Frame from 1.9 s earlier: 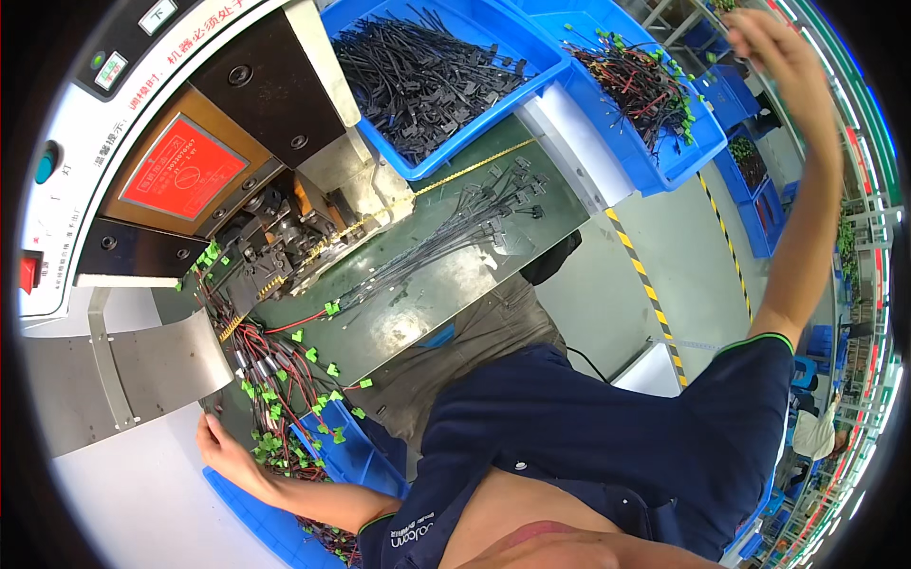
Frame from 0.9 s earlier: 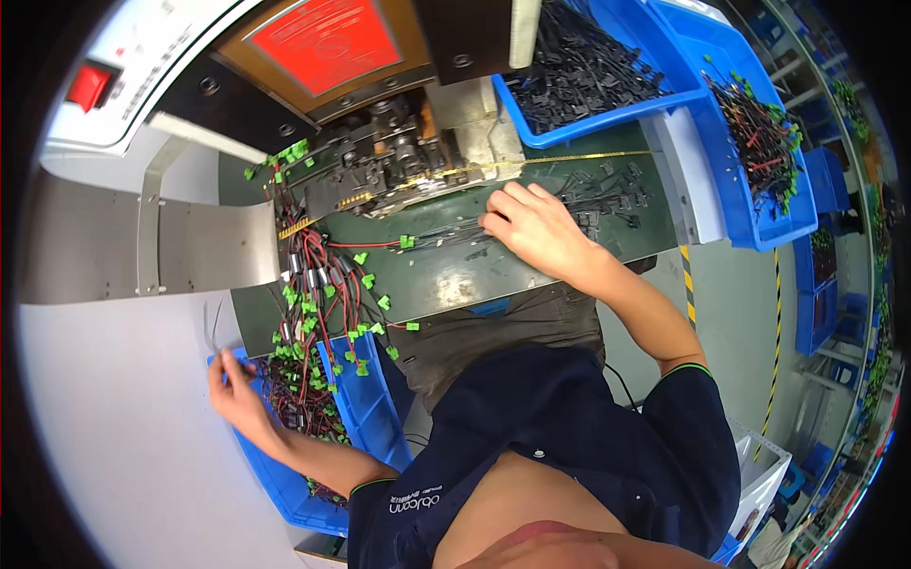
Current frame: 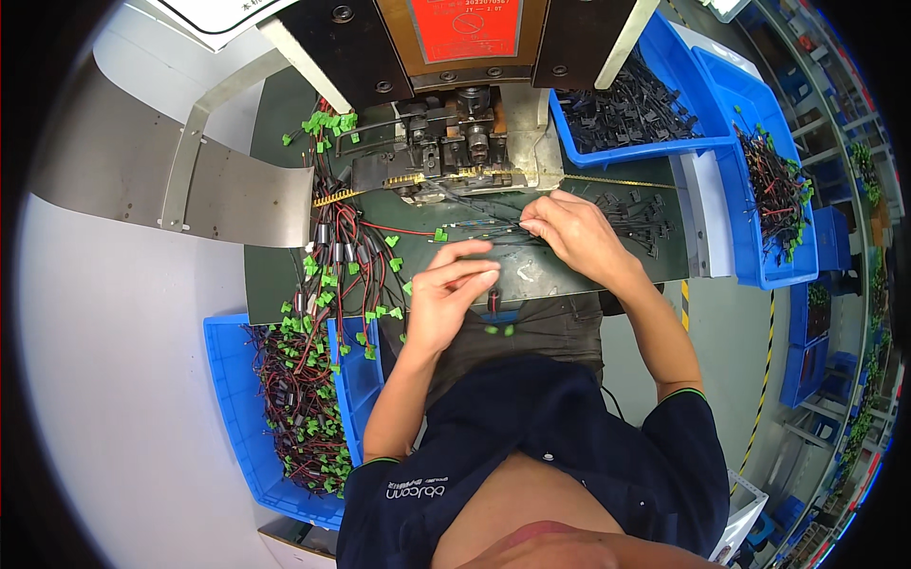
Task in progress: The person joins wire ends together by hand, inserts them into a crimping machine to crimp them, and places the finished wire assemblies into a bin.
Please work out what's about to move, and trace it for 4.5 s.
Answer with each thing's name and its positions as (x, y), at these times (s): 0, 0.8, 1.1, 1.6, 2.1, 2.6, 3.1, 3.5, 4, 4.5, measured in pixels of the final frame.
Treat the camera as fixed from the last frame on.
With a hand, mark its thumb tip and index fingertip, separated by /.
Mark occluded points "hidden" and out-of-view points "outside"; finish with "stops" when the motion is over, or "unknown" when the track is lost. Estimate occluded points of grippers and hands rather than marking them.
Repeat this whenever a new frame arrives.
red-black wire harness with green connectors: (492, 300) (499, 287) (495, 296) (500, 307) (486, 315) (474, 298) (513, 323) (500, 304) (479, 289) (477, 289)
black wire with black connector: hidden (596, 243) (553, 246) (547, 250) (547, 259) (522, 278) (504, 293) (513, 261) (498, 293) (490, 293)
left hand: (490, 273)/(494, 262) (480, 241)/(492, 241) (499, 269)/(503, 266) (498, 287)/(507, 277) (494, 300)/(506, 300) (492, 284)/(493, 272) (500, 305)/(500, 297) (471, 280)/(474, 274) (464, 277)/(466, 269) (458, 279)/(459, 266)
right hand: (530, 224)/(537, 219) (609, 217)/(605, 214) (514, 253)/(510, 248) (507, 255)/(499, 257) (511, 278)/(503, 282) (503, 277)/(506, 270) (515, 277)/(504, 280) (526, 260)/(514, 267) (504, 288)/(504, 280) (494, 288)/(492, 280)

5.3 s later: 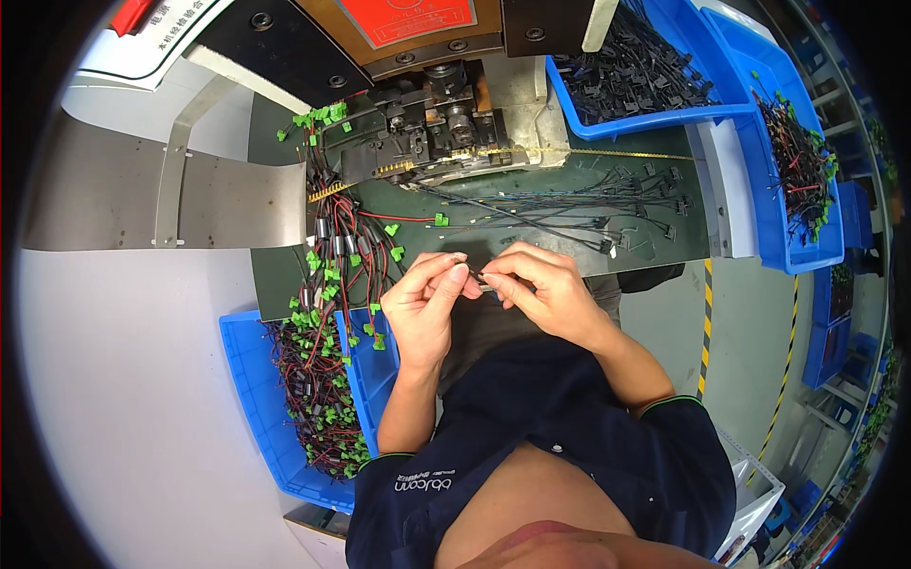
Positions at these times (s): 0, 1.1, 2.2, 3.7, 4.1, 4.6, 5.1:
red-black wire harness with green connectors: (478, 282) (472, 287) (501, 272) (581, 283) (863, 178) hidden hidden
black wire with black connector: (487, 282) (476, 280) (492, 275) (595, 239) (860, 171) hidden hidden
red-black wire harness with green connectors: hidden hidden hidden (233, 366) (225, 366) (434, 316) (444, 279)
left hand: (460, 270)/(459, 255) (459, 270)/(464, 262) (296, 268)/(288, 268) (226, 346)/(222, 349) (202, 365)/(196, 363) (410, 301)/(414, 304) (407, 249)/(406, 237)
right hand: (494, 282)/(490, 274) (478, 277)/(477, 276) (488, 216)/(476, 219) (608, 238)/(586, 248) (875, 166)/(865, 169) (485, 208)/(493, 199) (498, 205)/(506, 196)

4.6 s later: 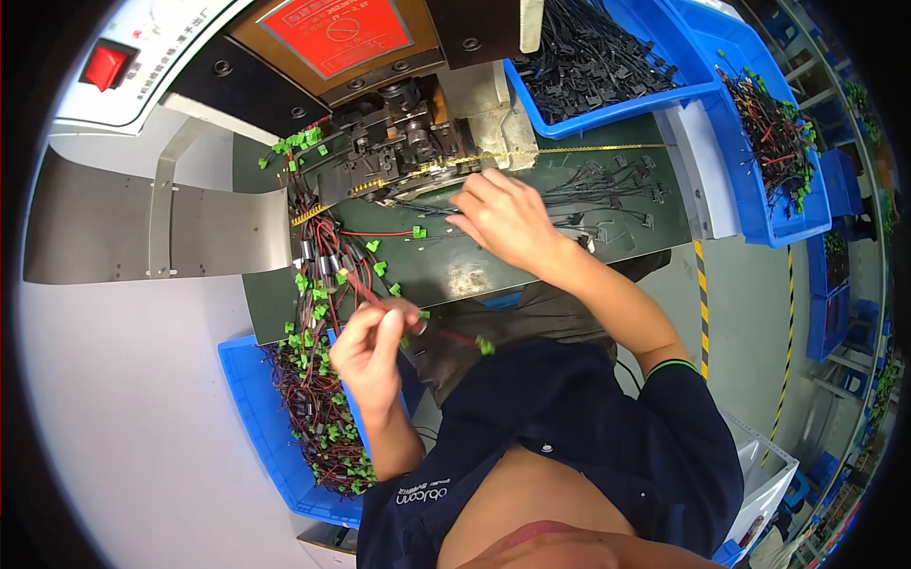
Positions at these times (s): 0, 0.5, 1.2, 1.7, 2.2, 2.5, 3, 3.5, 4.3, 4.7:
red-black wire harness with green connectors: (417, 326) (425, 289) (428, 263) (427, 305) (439, 293) (435, 284) (435, 280) (470, 294) (467, 299) (454, 297)
black wire with black connector: hidden hidden (467, 226) (467, 235) (468, 245) (459, 260) (475, 259) (465, 255) (460, 276) (445, 282)
left hand: (393, 312)/(397, 315) (388, 263)/(386, 252) (427, 235)/(427, 226) (421, 221)/(420, 214) (421, 262)/(419, 249) (423, 267)/(426, 257) (405, 269)/(417, 258) (439, 303)/(438, 297) (428, 281)/(428, 269) (432, 281)/(429, 268)
right hand: (460, 217)/(468, 207) (472, 212)/(478, 203) (449, 232)/(448, 218) (743, 124)/(738, 102) (482, 261)/(476, 257) (446, 276)/(442, 266) (455, 277)/(453, 274) (463, 264)/(449, 269) (471, 276)/(468, 273) (454, 283)/(454, 278)

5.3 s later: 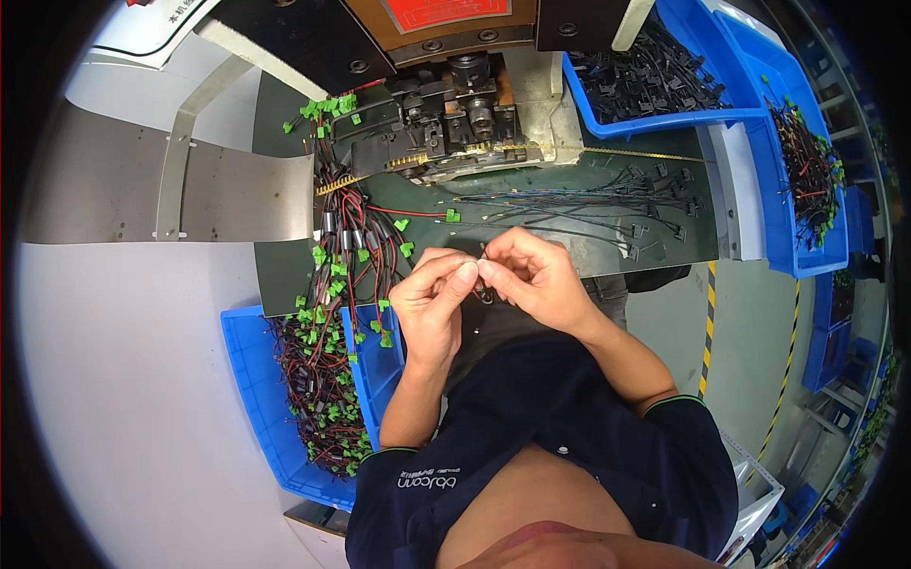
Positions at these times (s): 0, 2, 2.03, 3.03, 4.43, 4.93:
red-black wire harness with green connectors: (484, 292) (516, 285) (517, 286) (510, 278) (512, 271) (864, 294)
black wire with black connector: (483, 262) (526, 265) (522, 269) (519, 262) (525, 251) (876, 296)
red-black wire harness with green connectors: hidden hidden hidden hidden (309, 283) (238, 398)
left hand: (472, 272)/(470, 257) (484, 276)/(484, 262) (484, 273)/(482, 255) (342, 252)/(344, 256) (307, 289)/(295, 267) (219, 358)/(214, 348)
right hand: (487, 266)/(485, 266) (520, 242)/(509, 252) (516, 247)/(505, 256) (515, 216)/(501, 223) (521, 200)/(508, 213) unknown

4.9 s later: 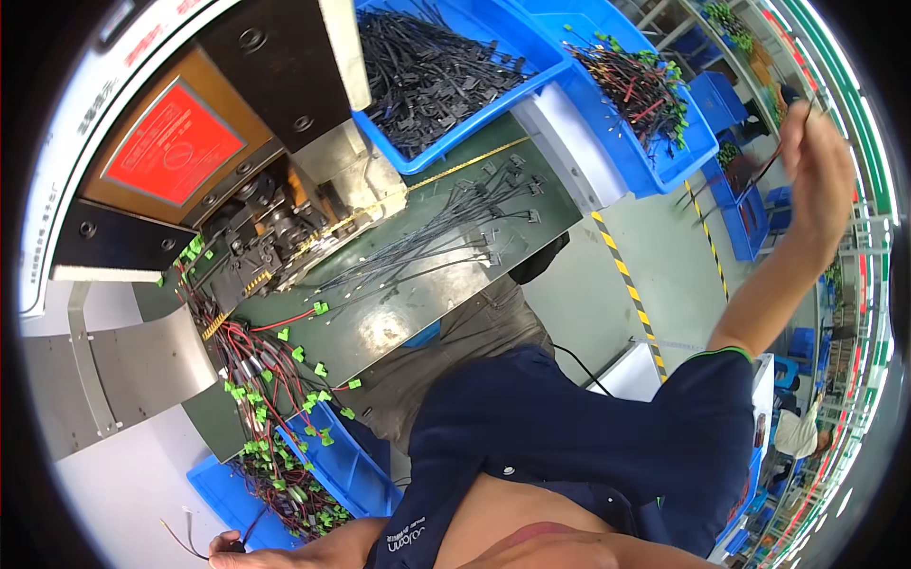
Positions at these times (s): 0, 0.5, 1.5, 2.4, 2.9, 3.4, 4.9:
red-black wire harness with green connectors: (236, 545) (286, 548) (345, 371) (368, 371) (372, 361) stops
black wire with black connector: hidden hidden (402, 279) (401, 317) (394, 315) (371, 338) (362, 348)
left hand: (202, 518)/(193, 510) outside (345, 363)/(341, 347) (295, 366)/(322, 339) (344, 351)/(340, 341) (337, 355)/(332, 344) (352, 356)/(345, 355)
right hand: (810, 118)/(781, 107) (534, 164)/(529, 152) (390, 308)/(382, 304) (368, 355)/(366, 350) (368, 346)/(353, 336) (382, 334)/(378, 330) (369, 348)/(369, 341)

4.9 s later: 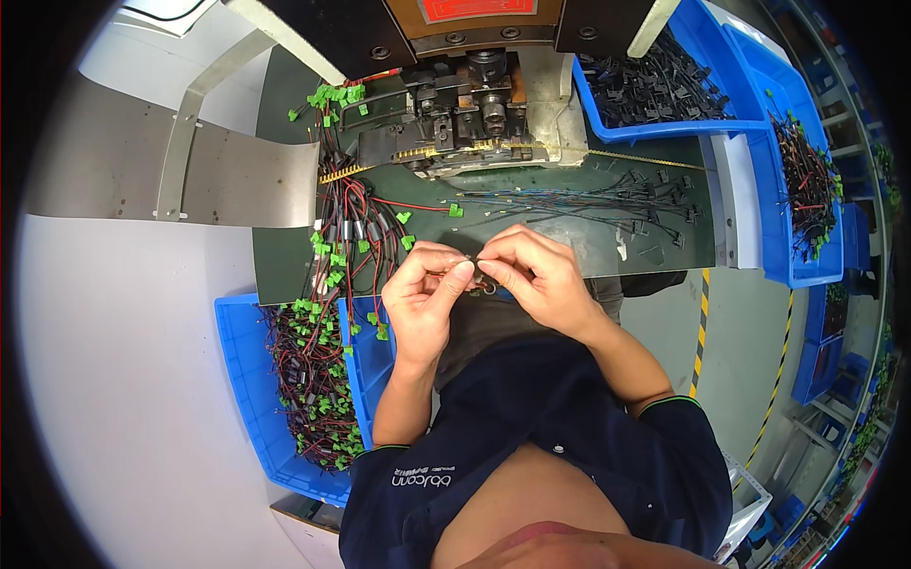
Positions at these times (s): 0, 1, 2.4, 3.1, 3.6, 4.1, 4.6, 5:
red-black wire harness with green connectors: (487, 284) (491, 282) (505, 250) (502, 240) (518, 264) (649, 270) (887, 253) hidden
black wire with black connector: (481, 266) (495, 260) (516, 249) (512, 247) (533, 251) (661, 286) (894, 257) hidden
red-black wire harness with green connectors: hidden hidden hidden hidden (321, 277) (304, 269) (253, 359) (280, 402)
left hand: (467, 267)/(461, 264) (479, 267)/(482, 253) (353, 248)/(343, 223) (355, 247)/(358, 219) (331, 283)/(315, 265) (304, 271)/(298, 253) (201, 353)/(213, 329) (236, 415)/(226, 385)
right hand: (488, 269)/(491, 263) (497, 272)/(494, 265) (506, 172)/(491, 179) (504, 159)/(490, 165) (535, 199)/(519, 212) (669, 245)/(648, 250) unknown

